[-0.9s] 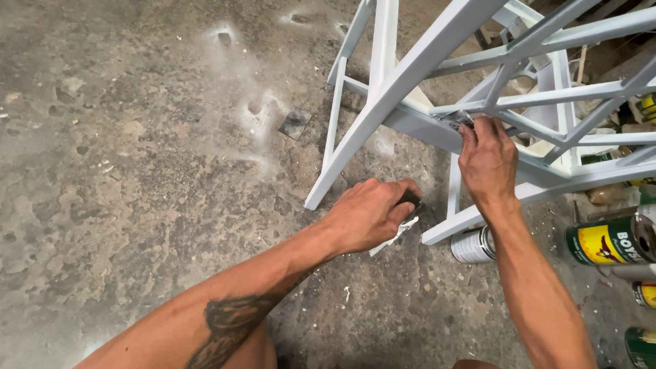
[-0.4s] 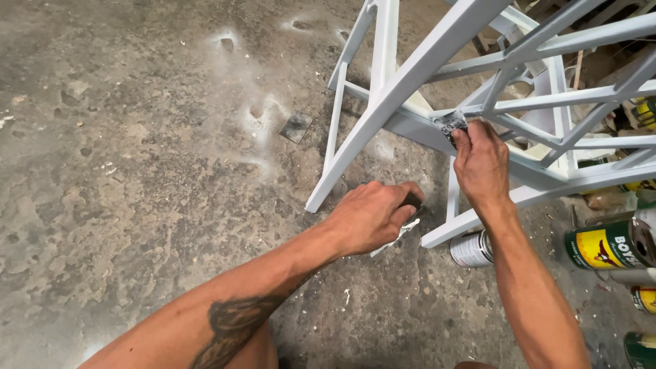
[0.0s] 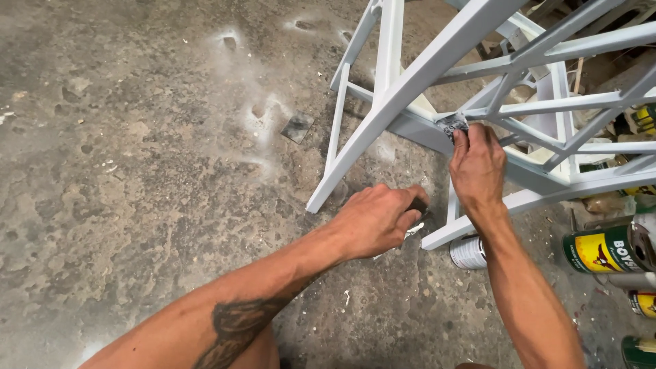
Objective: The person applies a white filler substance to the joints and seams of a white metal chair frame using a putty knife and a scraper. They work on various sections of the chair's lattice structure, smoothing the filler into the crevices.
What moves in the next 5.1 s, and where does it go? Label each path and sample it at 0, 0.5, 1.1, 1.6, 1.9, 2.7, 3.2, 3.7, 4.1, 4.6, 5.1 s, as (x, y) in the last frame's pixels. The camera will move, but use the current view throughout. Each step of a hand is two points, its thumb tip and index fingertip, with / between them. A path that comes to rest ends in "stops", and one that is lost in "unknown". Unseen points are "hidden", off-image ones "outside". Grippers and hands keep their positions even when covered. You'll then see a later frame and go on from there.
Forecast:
small putty knife with dark handle: (455, 127) (466, 134) (453, 129) (464, 133) (474, 141) (446, 241) (466, 211) (466, 146) (469, 141) (462, 168) (470, 195)
wide metal scraper with white filler: (413, 216) (418, 219) (417, 220) (419, 221) (419, 223) (415, 200) (432, 206) (424, 208) (424, 209) (412, 197) (409, 186)
left hand: (415, 221)/(425, 211) (418, 224)/(427, 214) (416, 221)/(427, 211) (419, 225)/(430, 213) (417, 229)/(428, 220) (410, 178)/(410, 165) (437, 183)/(434, 167) (432, 188)/(441, 175) (431, 189)/(440, 177) (418, 177)/(423, 164) (413, 168)/(416, 158)
right hand: (457, 130)/(462, 142) (467, 137)/(474, 150) (453, 130)/(464, 142) (464, 137)/(471, 149) (471, 145)/(478, 162) (445, 217)/(438, 230) (465, 209)/(461, 221) (467, 139)/(460, 159) (481, 134)/(470, 151) (470, 173)/(458, 174) (467, 208)/(468, 178)

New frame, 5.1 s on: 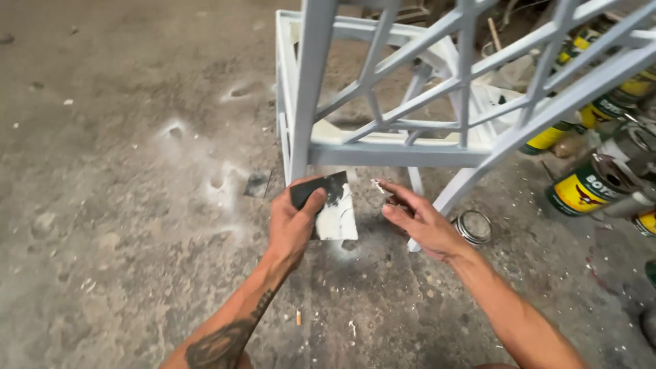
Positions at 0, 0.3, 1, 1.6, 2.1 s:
small putty knife with dark handle: (387, 195) (399, 193) (416, 201) (434, 200) (433, 205)
wide metal scraper with white filler: (328, 207) (336, 205) (366, 198) (379, 192) (388, 193)
left hand: (324, 191)/(325, 181) (336, 189)/(334, 180) (362, 185)/(363, 170) (373, 180)/(374, 162) (383, 183)/(386, 164)
right hand: (386, 207)/(383, 180) (404, 201)/(398, 186) (412, 224)/(410, 198) (429, 220)/(431, 190) (428, 224)/(425, 195)

